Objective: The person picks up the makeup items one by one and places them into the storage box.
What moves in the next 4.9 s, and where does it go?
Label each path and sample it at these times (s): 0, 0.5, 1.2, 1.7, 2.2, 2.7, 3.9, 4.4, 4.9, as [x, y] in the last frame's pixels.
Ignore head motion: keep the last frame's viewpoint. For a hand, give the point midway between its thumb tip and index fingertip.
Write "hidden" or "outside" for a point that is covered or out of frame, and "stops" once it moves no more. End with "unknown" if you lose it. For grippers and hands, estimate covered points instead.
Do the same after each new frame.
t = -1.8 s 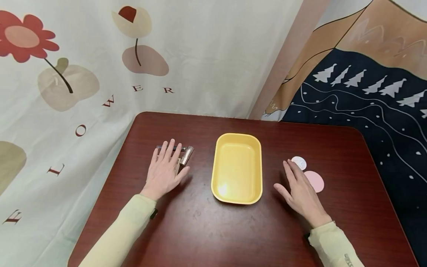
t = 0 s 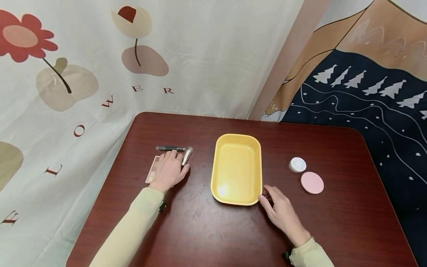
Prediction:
gold lipstick tube: [187, 156] [187, 156] [187, 154] [187, 154] [188, 152] [188, 150] [198, 147] [204, 148] [210, 149]
left hand: [178, 162] [179, 160] [179, 157] [179, 157] [178, 156] [178, 155] [188, 152] [195, 153] [202, 155]

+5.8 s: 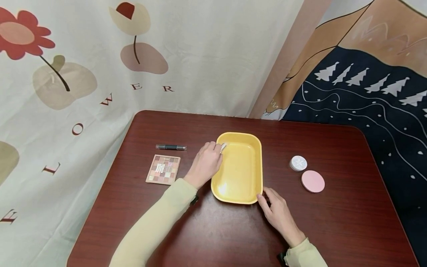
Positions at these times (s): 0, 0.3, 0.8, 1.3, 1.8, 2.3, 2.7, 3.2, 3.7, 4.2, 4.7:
left hand: [215, 152] [218, 151] [220, 151] [224, 151] [223, 153] [223, 153] [223, 154] [224, 152] [226, 155] [227, 156] [219, 157]

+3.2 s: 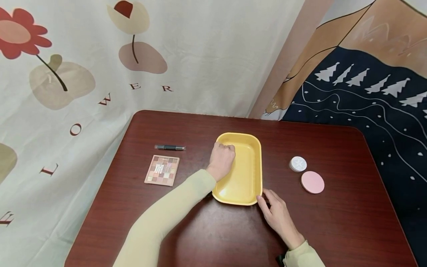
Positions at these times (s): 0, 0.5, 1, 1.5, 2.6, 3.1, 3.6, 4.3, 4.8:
left hand: [224, 152] [226, 155] [226, 157] [218, 158] [194, 160] [184, 162] [177, 163] [172, 170] [168, 172]

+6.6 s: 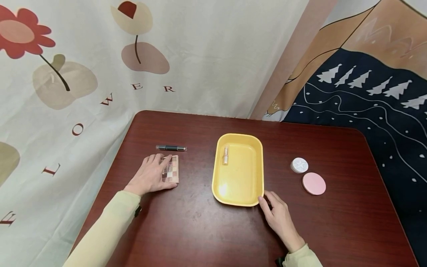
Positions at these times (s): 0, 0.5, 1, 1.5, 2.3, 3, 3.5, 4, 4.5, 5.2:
square eyeshadow palette: [167, 169] [170, 167] [174, 166] [179, 165] [192, 163] [204, 159] [213, 160] [222, 161] [233, 161] [243, 163]
left hand: [167, 171] [168, 170] [172, 169] [177, 168] [185, 166] [197, 162] [207, 161] [216, 159] [226, 161] [237, 164]

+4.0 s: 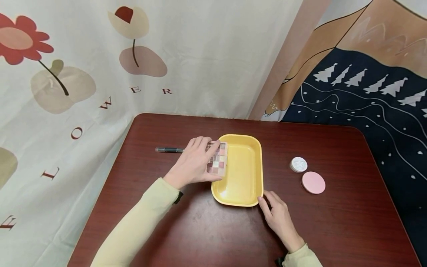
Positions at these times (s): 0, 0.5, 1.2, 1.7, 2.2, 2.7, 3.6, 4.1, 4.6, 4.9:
square eyeshadow palette: [215, 159] [225, 160] [237, 163] [242, 169] [245, 170] [246, 169] [247, 164] stops
left hand: [215, 160] [224, 162] [236, 165] [241, 169] stops

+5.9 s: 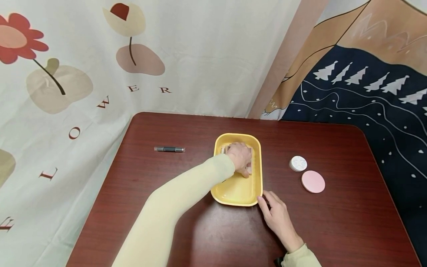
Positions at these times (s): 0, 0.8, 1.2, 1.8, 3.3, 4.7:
left hand: [241, 166] [242, 161] [242, 161] [238, 158] [210, 154] [184, 152]

